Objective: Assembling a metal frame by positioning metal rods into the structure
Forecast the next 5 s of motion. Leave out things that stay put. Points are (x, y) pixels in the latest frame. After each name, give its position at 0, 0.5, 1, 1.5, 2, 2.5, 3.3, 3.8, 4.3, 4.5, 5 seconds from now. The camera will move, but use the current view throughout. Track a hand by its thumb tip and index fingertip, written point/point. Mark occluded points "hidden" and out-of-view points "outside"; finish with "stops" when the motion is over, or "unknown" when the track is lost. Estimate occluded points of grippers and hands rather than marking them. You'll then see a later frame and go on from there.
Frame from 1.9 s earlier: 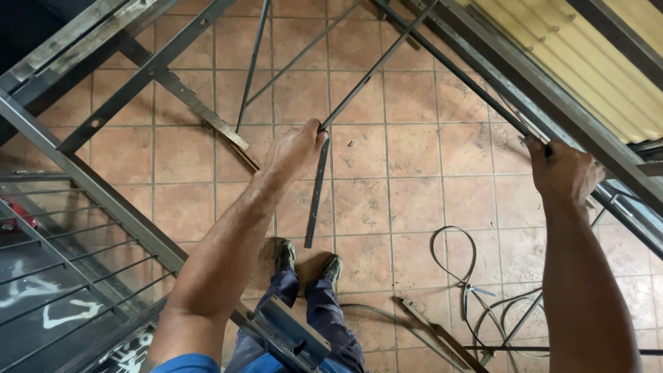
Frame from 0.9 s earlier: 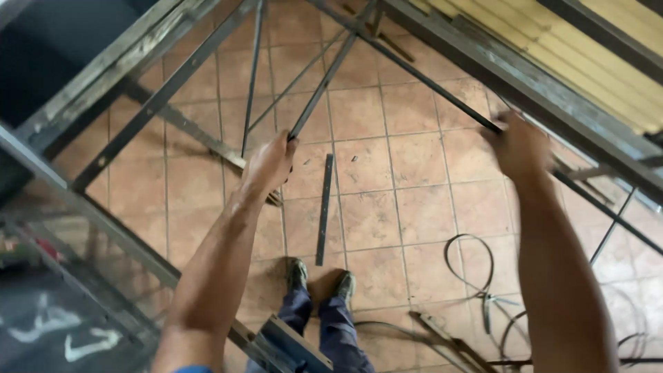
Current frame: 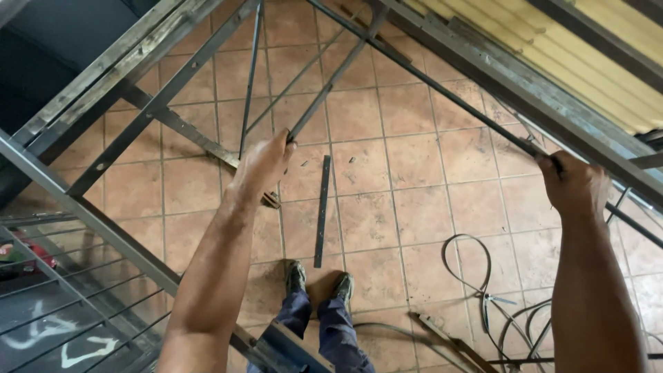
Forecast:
flat metal bar with holes: (326, 88) (357, 103) (328, 85) (340, 94) (366, 117) (376, 128) (317, 213) (330, 217) (323, 246) hidden hidden
long dark metal rod: (487, 121) (478, 113) (472, 107) (473, 106) (504, 141) (539, 168) hidden hidden hidden hidden hidden
left hand: (294, 144)/(287, 145) (314, 160)/(308, 162) (296, 147)/(289, 149) (300, 153)/(299, 152) (323, 165)/(319, 167) (329, 182)/(331, 173) (306, 248)/(321, 217) (307, 278)/(321, 243) (271, 359)/(278, 343) outside outside
right hand: (540, 155)/(553, 166) (502, 129)/(516, 143) (459, 99)/(475, 114) (441, 89)/(451, 93) (439, 125)/(458, 106) (351, 268)/(351, 251) (284, 267)/(288, 258) (293, 289)/(304, 283) outside outside outside

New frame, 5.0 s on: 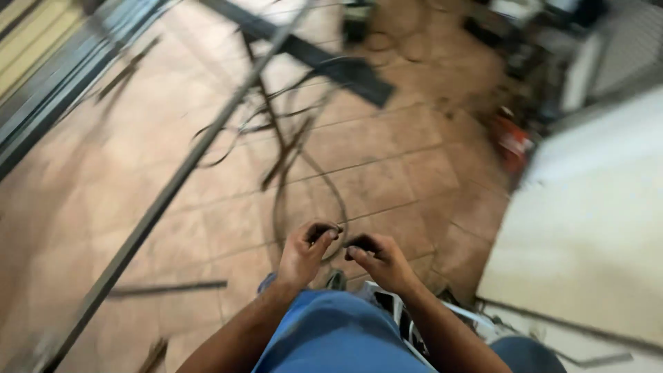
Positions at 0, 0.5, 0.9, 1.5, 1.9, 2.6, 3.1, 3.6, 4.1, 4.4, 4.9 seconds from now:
left hand: (332, 227)/(337, 229) (465, 134)/(464, 137) (492, 17)/(493, 28) outside outside outside outside outside outside outside outside
right hand: (348, 251)/(343, 247) (480, 153)/(474, 151) (510, 39)/(502, 45) outside outside outside outside outside outside outside outside

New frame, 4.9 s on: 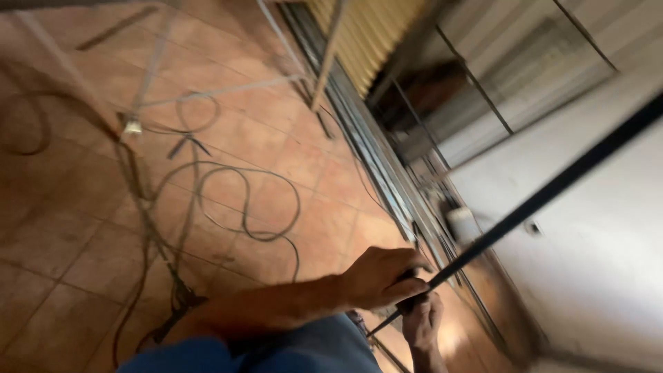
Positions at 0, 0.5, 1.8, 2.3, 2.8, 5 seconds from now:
long dark metal rod: (477, 249) (109, 67) outside outside outside outside
left hand: (425, 281)/(430, 268) (142, 146)/(159, 148) outside outside outside outside
right hand: (424, 297)/(406, 301) (179, 144)/(192, 167) outside outside outside outside

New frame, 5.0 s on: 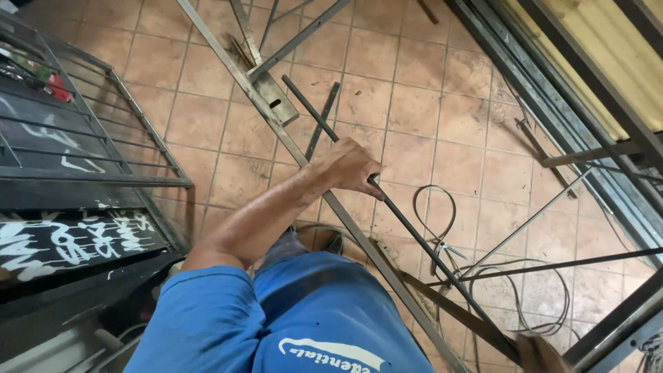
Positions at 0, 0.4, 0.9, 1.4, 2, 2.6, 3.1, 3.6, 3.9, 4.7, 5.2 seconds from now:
long dark metal rod: (456, 282) (423, 237) (410, 222) (371, 184) (373, 183) (369, 182) (368, 184) (337, 150) (296, 95) (274, 68) (282, 85)
left hand: (382, 203)/(361, 177) (372, 165)/(362, 152) (270, 42)/(267, 56) (264, 27)/(267, 41) (261, 26)/(261, 41) (259, 28)/(263, 42) (265, 37)/(264, 40) (259, 41)/(262, 34) (263, 47)/(263, 44) (258, 34)/(263, 33) (251, 27)/(251, 27)
right hand: (507, 322)/(509, 328) (411, 227)/(410, 227) (401, 221)/(402, 226) (372, 196)/(375, 203) (369, 191)/(374, 202) (364, 185)/(371, 197) (344, 164)/(350, 175) (318, 131)/(323, 143) (281, 86)/(289, 99) (255, 50)/(270, 65) (295, 104)/(299, 122)

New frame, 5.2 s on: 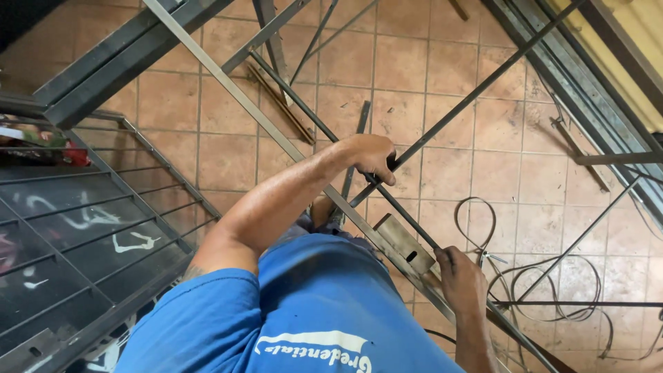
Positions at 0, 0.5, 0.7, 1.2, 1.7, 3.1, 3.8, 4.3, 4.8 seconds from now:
long dark metal rod: (430, 240) (427, 240) (426, 242) (425, 240) (423, 239) (428, 239) (407, 216) (393, 199) (385, 184)
right hand: (438, 251)/(439, 262) (437, 252)/(435, 263) (436, 253)/(433, 260) (437, 252)/(433, 258) (435, 254)/(431, 257) (462, 273)/(456, 271) (421, 242)/(422, 234) (397, 212)/(405, 206) (386, 197)/(392, 186)

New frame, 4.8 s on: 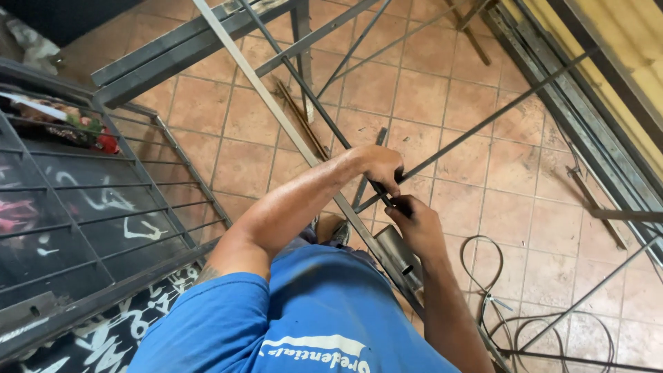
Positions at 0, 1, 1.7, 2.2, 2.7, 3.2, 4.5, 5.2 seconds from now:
flat metal bar with holes: (479, 126) (454, 140) stops
flat metal bar with holes: (323, 31) (323, 31) (323, 31) (323, 31) outside outside outside (340, 17)
left hand: (399, 200)/(392, 186) (356, 172)/(356, 167) (309, 171)/(314, 163) (258, 56)/(251, 61) (267, 72)/(259, 83) (270, 75)/(261, 83) (250, 64)/(251, 54) (271, 304)/(284, 291)
right hand: (387, 211)/(394, 203) (401, 231)/(402, 230) (294, 202)/(293, 205) (266, 85)/(271, 88) (238, 51)/(251, 71) (239, 60)/(254, 77) (292, 123)/(302, 117) (304, 331)/(306, 317)

